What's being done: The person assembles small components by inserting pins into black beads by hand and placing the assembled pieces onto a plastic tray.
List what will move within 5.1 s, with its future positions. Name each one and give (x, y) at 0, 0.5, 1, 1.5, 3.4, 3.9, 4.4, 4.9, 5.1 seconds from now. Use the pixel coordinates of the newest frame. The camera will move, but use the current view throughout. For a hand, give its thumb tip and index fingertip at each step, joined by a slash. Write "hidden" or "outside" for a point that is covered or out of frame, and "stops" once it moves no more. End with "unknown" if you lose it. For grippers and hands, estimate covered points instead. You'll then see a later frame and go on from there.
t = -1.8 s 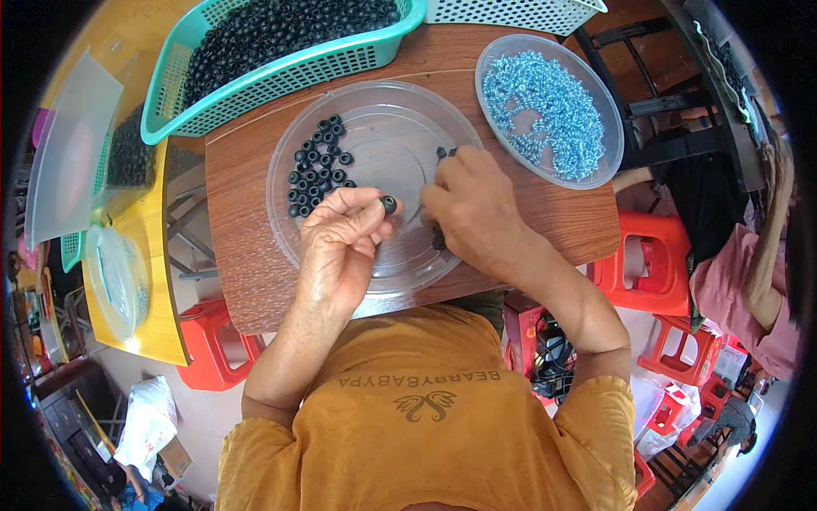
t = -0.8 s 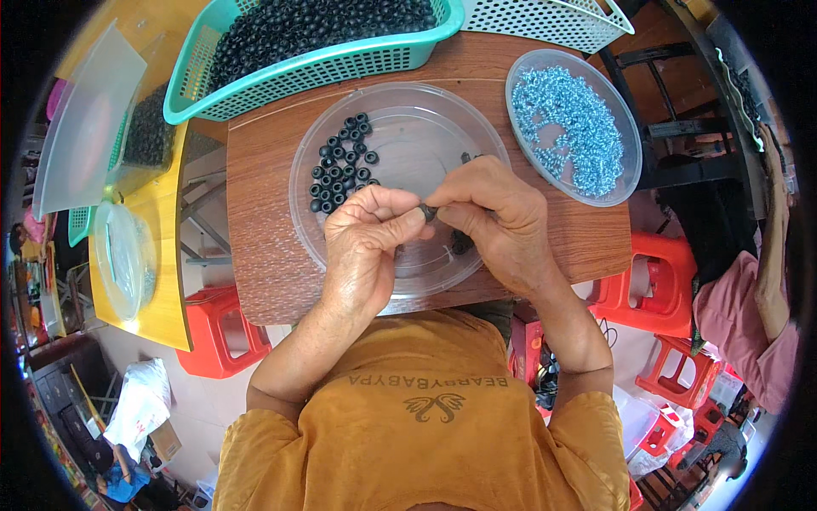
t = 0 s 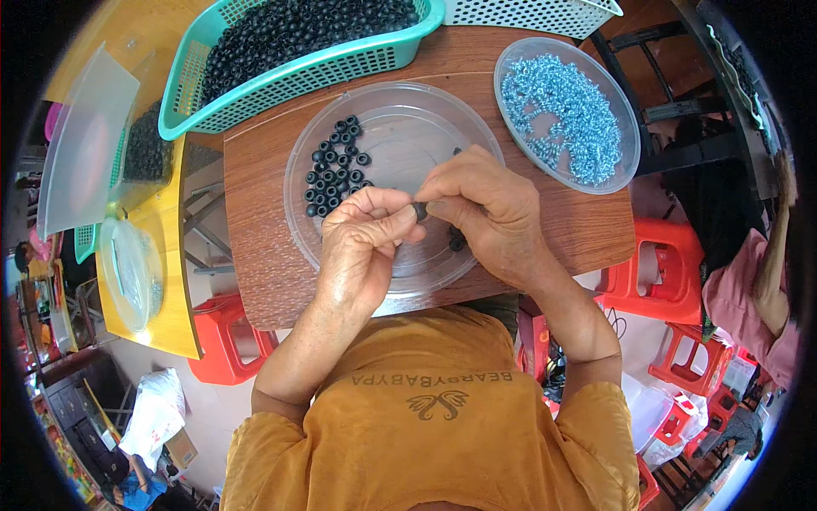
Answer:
black hollow bead: hidden hidden hidden hidden hidden (442, 202) (428, 210) (422, 214) (426, 217)
left hand: (407, 212)/(401, 201) (403, 208)/(396, 196) (398, 207)/(390, 198) (404, 223)/(386, 214) (459, 183)/(458, 167) (431, 199)/(431, 178) (414, 206)/(412, 201) (408, 211)/(403, 199) (413, 216)/(408, 199)
right hand: (435, 209)/(430, 198) (427, 211)/(424, 197) (420, 219)/(426, 195) (418, 231)/(428, 206) (543, 152)/(543, 142) (460, 213)/(459, 193) (446, 217)/(442, 206) (439, 222)/(435, 205) (438, 228)/(438, 215)

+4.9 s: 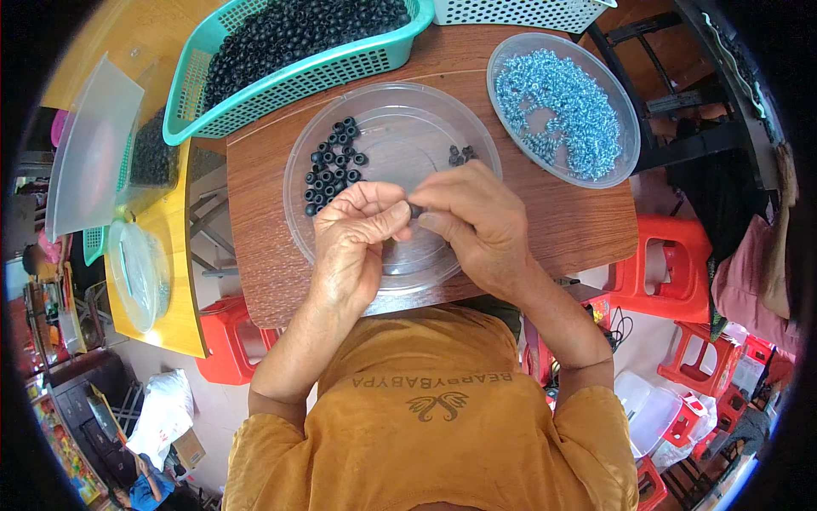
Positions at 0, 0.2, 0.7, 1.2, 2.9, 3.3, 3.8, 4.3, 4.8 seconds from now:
black hollow bead: (415, 211) (418, 213) (414, 213) (412, 224) (416, 221) (411, 224) (409, 227) (408, 227) (428, 223)
left hand: (401, 208)/(397, 196) (406, 212)/(401, 196) (403, 217)/(403, 201) (402, 224)/(399, 216) (405, 217)/(402, 215) (403, 222)/(399, 219) (400, 228)/(396, 224) (401, 225)/(396, 223) (419, 223)/(416, 218)
right hand: (432, 218)/(426, 201) (430, 224)/(428, 210) (432, 245)/(426, 222) (563, 143)/(558, 128) unknown

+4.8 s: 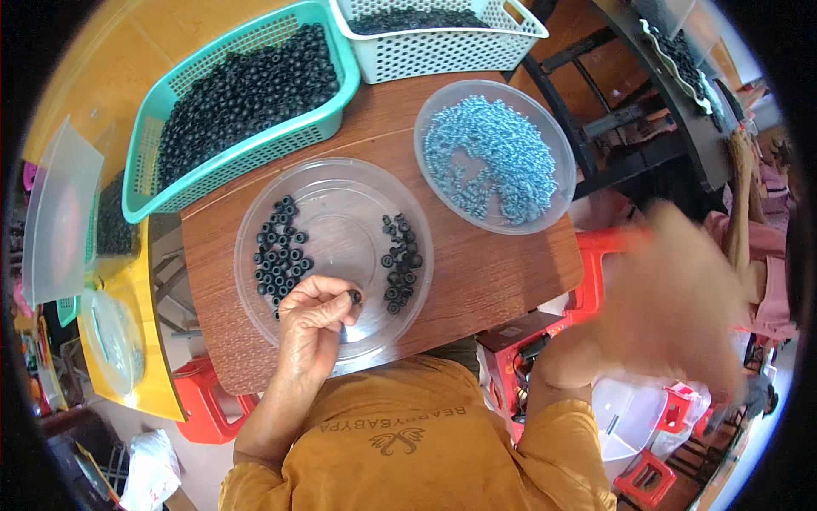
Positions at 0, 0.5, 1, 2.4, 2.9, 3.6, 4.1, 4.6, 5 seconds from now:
black hollow bead: (354, 296) (334, 302) (339, 302) (342, 303) (347, 298) (348, 294) (342, 297) (334, 301) (325, 292)
left hand: (345, 299)/(343, 293) (326, 304)/(324, 298) (330, 303)/(326, 296) (332, 303)/(328, 297) (338, 300)/(334, 293) (343, 299)/(335, 286) (342, 303)/(332, 292) (325, 306)/(318, 293) (319, 301)/(314, 291)
right hand: (524, 222)/(527, 208) (446, 171)/(443, 165) (453, 168)/(465, 170) (461, 180)/(448, 176) (459, 173)/(461, 169) (364, 303)/(366, 300) (356, 301)/(366, 301) (363, 278)/(365, 270) (632, 208)/(590, 113)

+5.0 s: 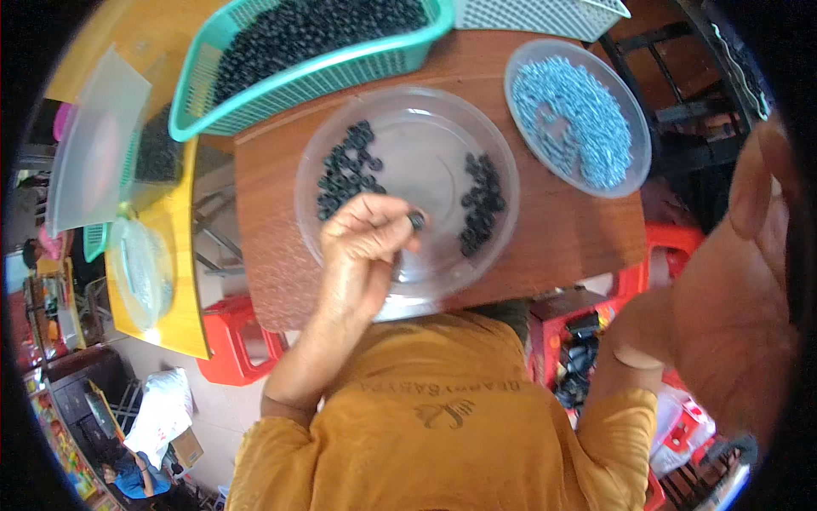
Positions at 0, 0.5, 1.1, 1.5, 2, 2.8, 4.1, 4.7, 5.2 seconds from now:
black hollow bead: (416, 220) (404, 226) (401, 223) (404, 220) (407, 216) (415, 211) (418, 211) (427, 206) (444, 207)
small black pin: hidden hidden hidden hidden (434, 184) (427, 212) hidden hidden hidden
left hand: (407, 228)/(403, 217) (395, 226)/(391, 219) (391, 224)/(388, 214) unknown
right hand: (753, 187)/(722, 105) (722, 226)/(731, 159) (513, 155)/(507, 140) (461, 176)/(464, 173) (447, 191)/(442, 179) (434, 220)/(437, 208) (432, 214)/(429, 206) (432, 226)/(442, 197) (448, 221)/(461, 194)

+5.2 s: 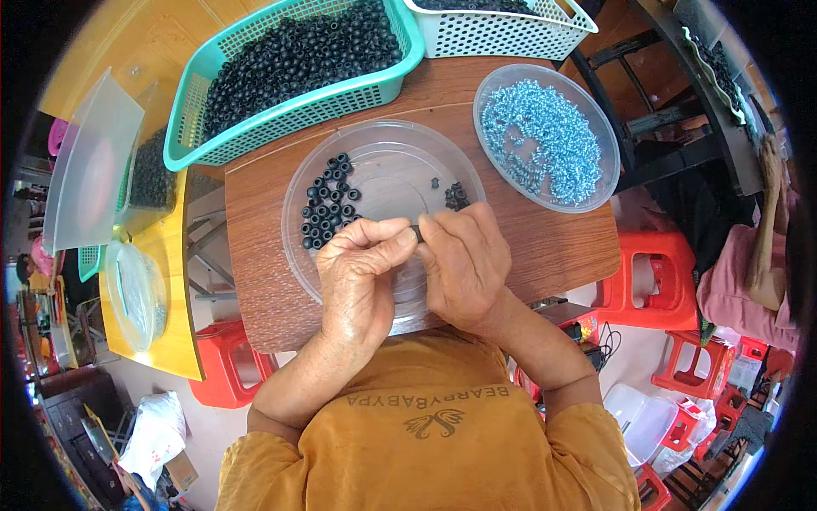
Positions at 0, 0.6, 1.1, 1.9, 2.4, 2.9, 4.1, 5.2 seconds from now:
left hand: (404, 239)/(397, 230) (412, 229)/(407, 217) (379, 229)/(379, 216) (433, 236)/(440, 223) (413, 255)/(406, 225) (412, 263)/(408, 244) (395, 247)/(391, 231) (408, 256)/(406, 242)
right hand: (421, 244)/(430, 220) (433, 226)/(435, 207) outside (533, 163)/(529, 151) (464, 244)/(461, 228) (427, 257)/(423, 244) (501, 199)/(496, 194) (529, 143)/(528, 141)

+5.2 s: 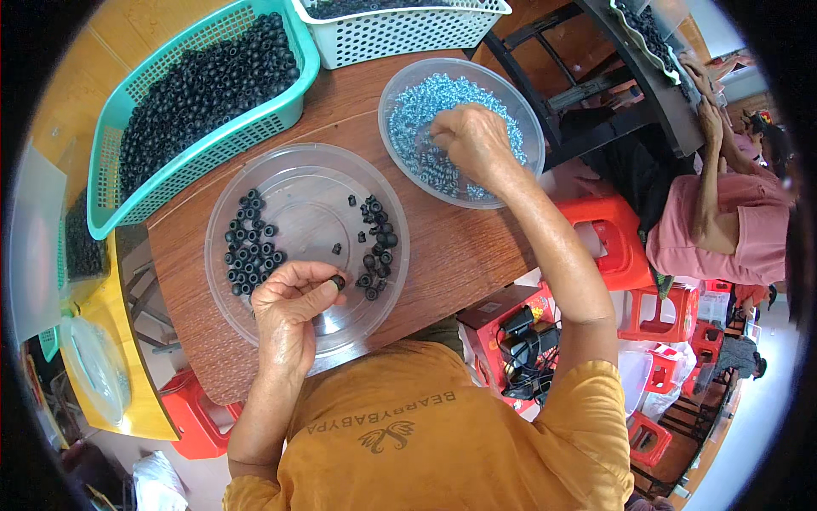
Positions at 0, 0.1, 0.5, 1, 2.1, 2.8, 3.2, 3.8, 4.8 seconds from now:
black hollow bead: (337, 282) (336, 282) (328, 283) (299, 284) hidden hidden hidden hidden (301, 266)
left hand: (332, 287)/(328, 273) (332, 286)/(327, 272) (324, 286)/(318, 274) (296, 289)/(289, 275) (298, 262)/(288, 240) (304, 258)/(289, 231) (300, 250)/(284, 231) (303, 253)/(289, 236) (301, 273)/(291, 256)
right hand: (443, 140)/(443, 138) (433, 137)/(432, 135) (428, 142)/(433, 139) (364, 180)/(356, 172) (325, 236)/(327, 226) (314, 248)/(316, 242) (317, 253)/(321, 247) (318, 251)/(322, 246) (321, 268)/(327, 264)

